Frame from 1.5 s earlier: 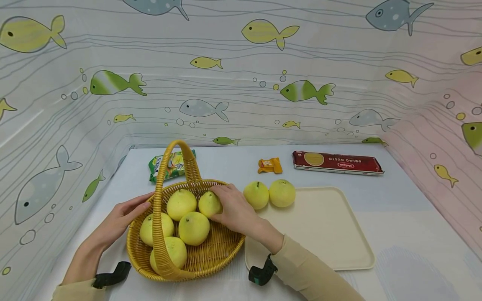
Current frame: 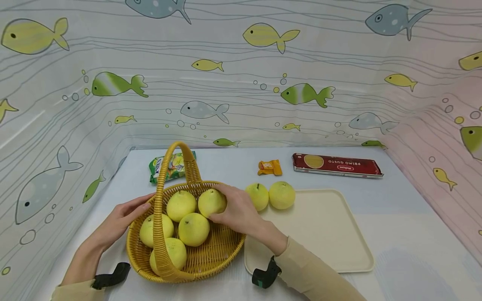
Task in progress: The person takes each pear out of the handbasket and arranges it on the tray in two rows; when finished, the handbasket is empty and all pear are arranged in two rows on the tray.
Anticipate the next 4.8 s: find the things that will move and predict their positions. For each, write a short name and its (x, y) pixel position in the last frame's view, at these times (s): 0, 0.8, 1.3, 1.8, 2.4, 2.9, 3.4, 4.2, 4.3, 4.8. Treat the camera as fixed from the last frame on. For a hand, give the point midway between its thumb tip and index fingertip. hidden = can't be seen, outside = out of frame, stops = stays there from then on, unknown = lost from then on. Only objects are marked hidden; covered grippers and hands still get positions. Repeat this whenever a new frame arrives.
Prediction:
yellow-green pear: (212, 203) (215, 201) (217, 197) (220, 194) (226, 189) (232, 185) (239, 179) (265, 176) (268, 176) (287, 176)
right hand: (205, 203) (207, 199) (210, 198) (214, 194) (221, 189) (227, 185) (235, 179) (262, 176) (265, 176) (285, 176)

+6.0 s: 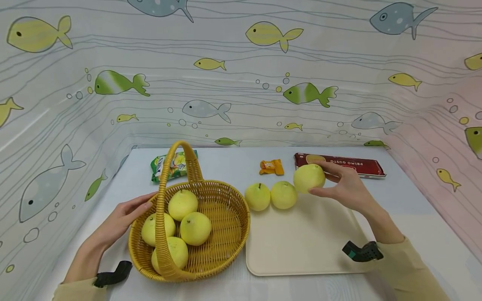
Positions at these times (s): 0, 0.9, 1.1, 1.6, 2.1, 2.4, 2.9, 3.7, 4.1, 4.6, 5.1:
yellow-green pear: (309, 179) (310, 188) (311, 190) (310, 194) stops
right hand: (307, 177) (308, 187) (308, 189) stops

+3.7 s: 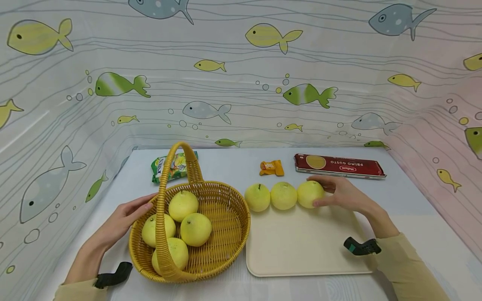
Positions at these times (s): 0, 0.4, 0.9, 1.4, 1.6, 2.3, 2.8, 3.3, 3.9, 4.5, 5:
right hand: (306, 192) (308, 187) (310, 181) (307, 179) (302, 181) (257, 194) (233, 203) (215, 210) (198, 217) (191, 225) (190, 227)

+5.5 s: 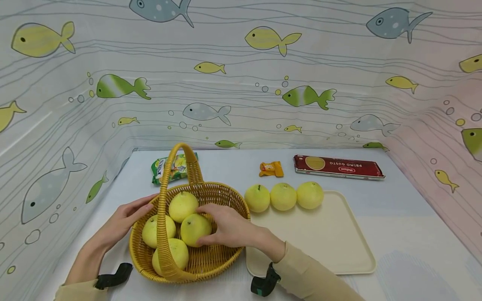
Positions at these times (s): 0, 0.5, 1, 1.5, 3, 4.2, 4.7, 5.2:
yellow-green pear: (196, 230) (197, 231) (198, 232) (199, 233) (200, 234) (209, 219) (219, 208) (227, 199)
right hand: (191, 228) (191, 229) (192, 232) (191, 234) (192, 237) (201, 222) (212, 209) (221, 201)

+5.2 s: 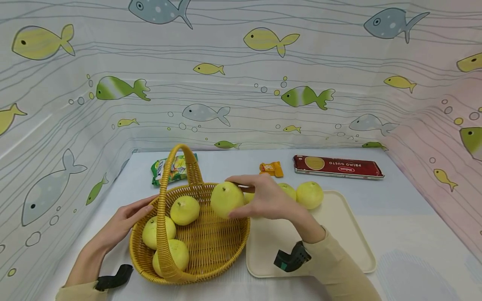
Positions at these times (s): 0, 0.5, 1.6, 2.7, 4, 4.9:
yellow-green pear: (227, 200) (241, 188) (266, 177) (304, 179) (334, 180) (337, 184)
right hand: (220, 202) (236, 188) (261, 177) (302, 176) (334, 178) (337, 181)

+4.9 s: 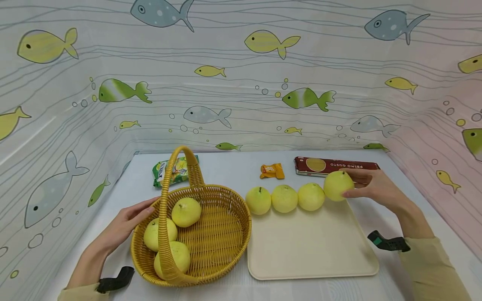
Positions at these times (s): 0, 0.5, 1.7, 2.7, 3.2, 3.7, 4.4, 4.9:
yellow-green pear: (339, 186) (339, 190) (337, 196) stops
right hand: (338, 182) (337, 188) (335, 195) (336, 194) (336, 194) (337, 191) (341, 180) (337, 179)

